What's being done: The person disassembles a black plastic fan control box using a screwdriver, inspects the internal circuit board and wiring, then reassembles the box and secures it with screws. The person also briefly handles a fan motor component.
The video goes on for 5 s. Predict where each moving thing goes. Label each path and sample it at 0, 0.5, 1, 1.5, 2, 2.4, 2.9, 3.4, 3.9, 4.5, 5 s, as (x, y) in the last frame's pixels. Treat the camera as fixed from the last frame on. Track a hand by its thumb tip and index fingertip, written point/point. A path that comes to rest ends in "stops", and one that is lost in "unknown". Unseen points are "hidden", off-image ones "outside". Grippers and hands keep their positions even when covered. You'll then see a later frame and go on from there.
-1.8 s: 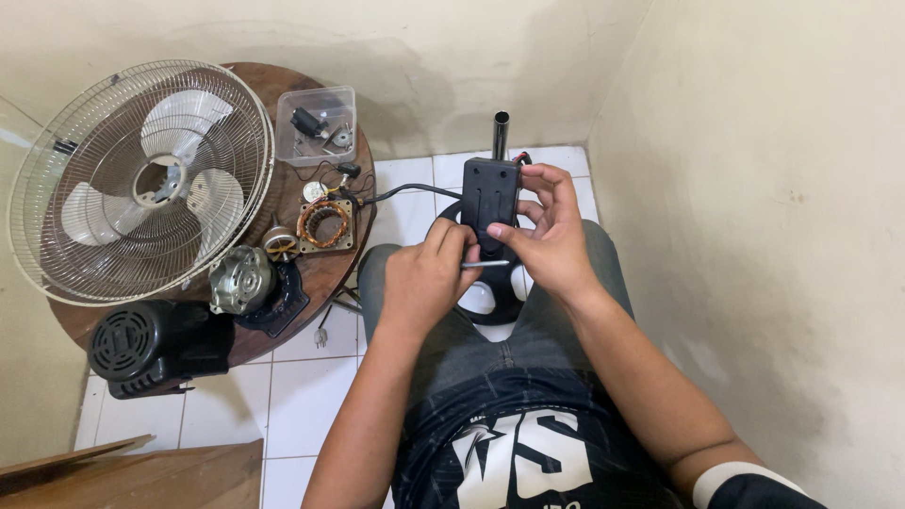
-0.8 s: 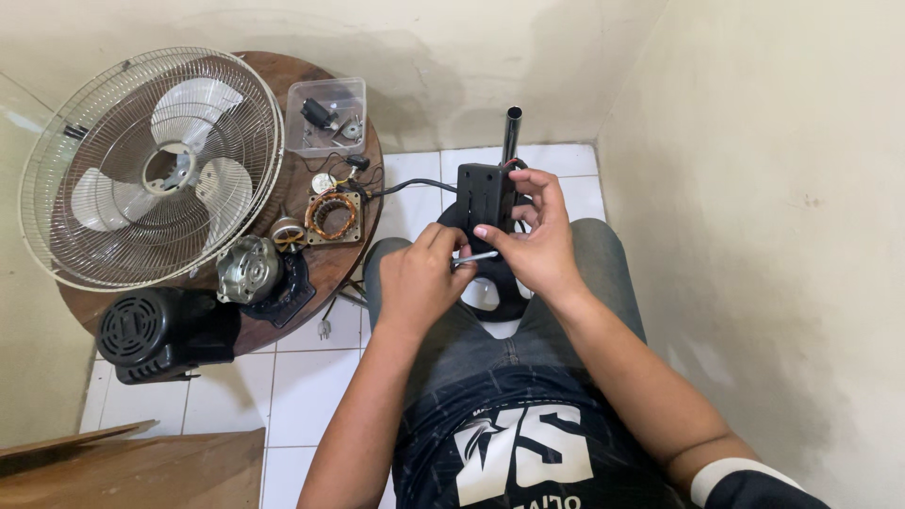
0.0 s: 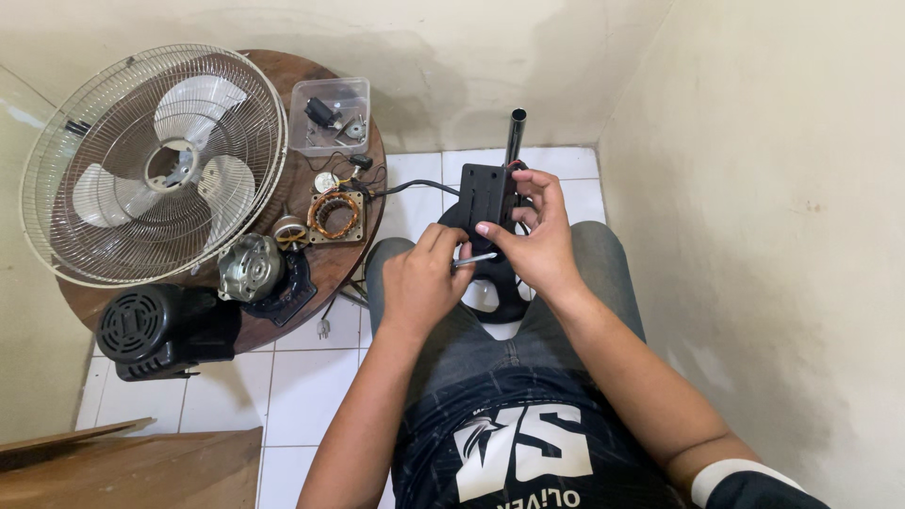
black plastic fan control box: (485, 202) (486, 203) (491, 196) (481, 205) (457, 222) (442, 235) (434, 232) (437, 243) (442, 246) (443, 238) (450, 238)
black-handled screwdriver: (467, 262) (469, 252) (465, 253) (423, 260) (384, 260) (365, 264) (409, 258) (394, 239) (388, 235) (416, 253) (429, 243)
small metal screw: hidden hidden hidden (449, 235) (425, 235) (405, 235) hidden hidden hidden hidden hidden
left hand: (470, 249)/(460, 242) (472, 256)/(455, 239) (474, 250)/(462, 239) (445, 244)/(439, 234) (411, 242)/(411, 238) (400, 246)/(399, 240) (432, 242)/(426, 227) (432, 228)/(412, 226) (429, 228)/(420, 226) (438, 234)/(429, 221) (445, 240)/(429, 228)
right hand: (480, 226)/(518, 173) (480, 229)/(518, 175) (489, 220)/(526, 170) (484, 228)/(514, 176) (465, 242)/(484, 182) (456, 261)/(462, 179) (450, 267)/(451, 198) (448, 274)/(450, 204) (448, 278)/(449, 205) (447, 270)/(451, 203) (451, 268)/(451, 202)

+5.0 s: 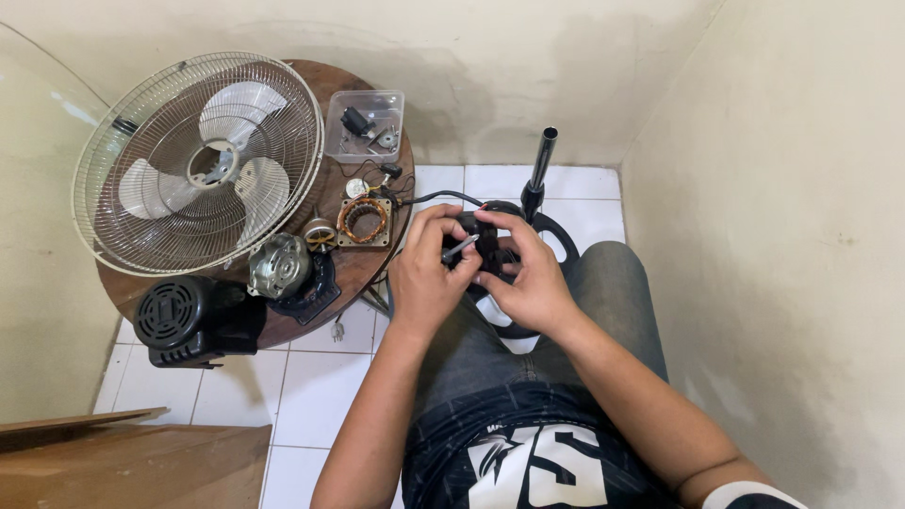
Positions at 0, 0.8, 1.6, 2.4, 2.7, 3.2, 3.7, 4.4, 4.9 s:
black plastic fan control box: (477, 246) (465, 247) (425, 206) (410, 173) (407, 169) (409, 159) (435, 166) (481, 208) (536, 215)
black-handled screwdriver: (455, 250) (412, 262) (350, 236) (335, 167) (336, 153) (351, 167) (393, 196) (418, 232) (498, 262)
small metal screw: hidden (441, 236) (376, 202) hidden hidden hidden hidden hidden hidden
left hand: (471, 248)/(457, 235) (443, 243)/(433, 240) (368, 214)/(371, 203) (343, 163)/(343, 159) (343, 151)/(343, 145) (372, 158)/(373, 153) (427, 191)/(422, 173) (474, 235)/(458, 203) (557, 261)/(517, 210)
right hand: (475, 276)/(479, 212) (472, 273)/(480, 205) (435, 226)/(444, 167) (419, 190)/(435, 148) (417, 188)/(431, 148) (424, 178)/(432, 136) (450, 184)/(459, 131) (500, 221)/(509, 162) (557, 204)/(543, 155)

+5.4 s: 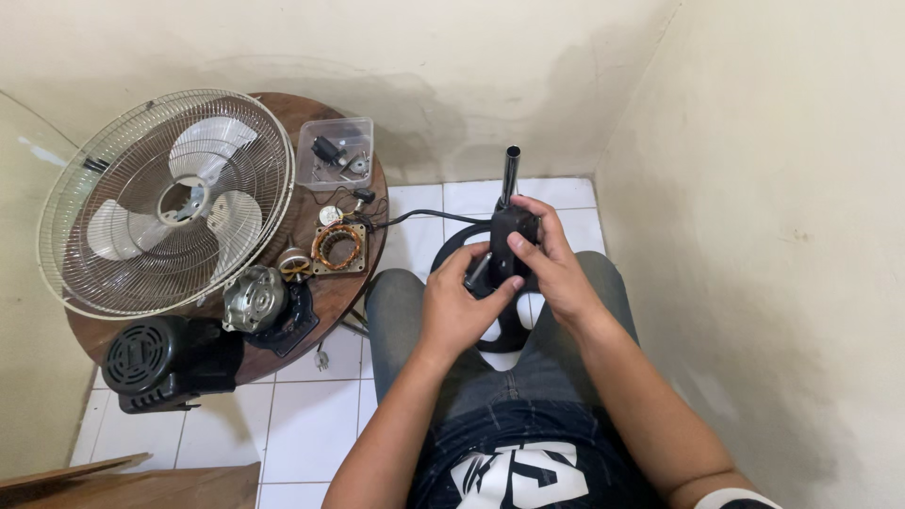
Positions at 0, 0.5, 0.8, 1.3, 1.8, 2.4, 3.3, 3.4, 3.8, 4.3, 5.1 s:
black plastic fan control box: (513, 247) (460, 281) (420, 332) (392, 384) (384, 390) stops
black-handled screwdriver: (477, 274) (424, 282) (396, 330) (380, 371) (350, 349) (315, 317) (313, 288) (312, 286) (314, 287) (317, 286) (311, 281)
left hand: (518, 281)/(493, 247) (452, 274)/(446, 256) (430, 336)/(412, 306) (407, 384)/(408, 368) (354, 354)/(360, 344) (320, 326)/(311, 313) (332, 304)/(324, 290) (335, 307)/(324, 289) (333, 308)/(323, 286) (336, 309)/(324, 284) (332, 302)/(324, 289)
right hand: (514, 237)/(514, 201) (485, 268)/(469, 242) (452, 304)/(434, 292) (423, 358)/(419, 355) (420, 354)/(408, 338) (403, 330)/(387, 321) (369, 319)/(338, 299) (363, 318)/(339, 303) (361, 284)/(341, 242) (358, 277)/(349, 246) (360, 273)/(351, 245)

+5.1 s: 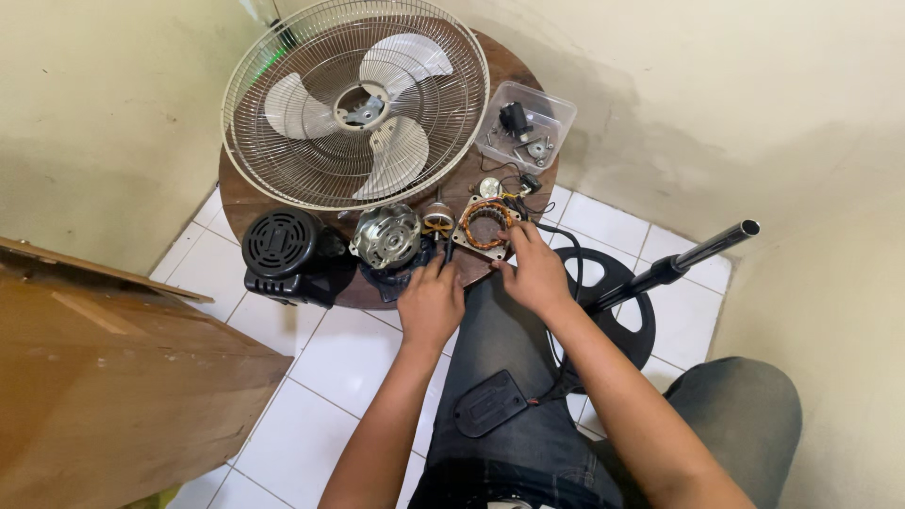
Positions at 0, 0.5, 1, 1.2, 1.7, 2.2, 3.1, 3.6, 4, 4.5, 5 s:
slotted metal motor end cover: (386, 236) (387, 232) (391, 231) (416, 235) (477, 229) (477, 246) (450, 271) (450, 278) (423, 279) (421, 277) (379, 258)
silver metal motor end cover: hidden hidden hidden (381, 241) (381, 241) (381, 241) (385, 236) (383, 249) (377, 254) (383, 258) (405, 263)
left hand: (456, 279)/(454, 263) (413, 269)/(407, 243) (407, 261)/(403, 250) (405, 264)/(397, 250) (430, 241)/(447, 232) (474, 286)/(469, 276) (398, 270)/(401, 252) (381, 277)/(377, 264) (383, 289)/(384, 275) (388, 296)/(395, 281) (400, 304)/(410, 290)
right hand: (496, 265)/(503, 234) (496, 267)/(505, 234) (498, 269)/(505, 235) (497, 266)/(508, 224) (534, 229)/(510, 218) (522, 232)/(494, 239) (484, 279)/(481, 252) (487, 278)/(483, 251) (448, 276)/(447, 256) (428, 272)/(431, 250) (461, 241)/(448, 240)

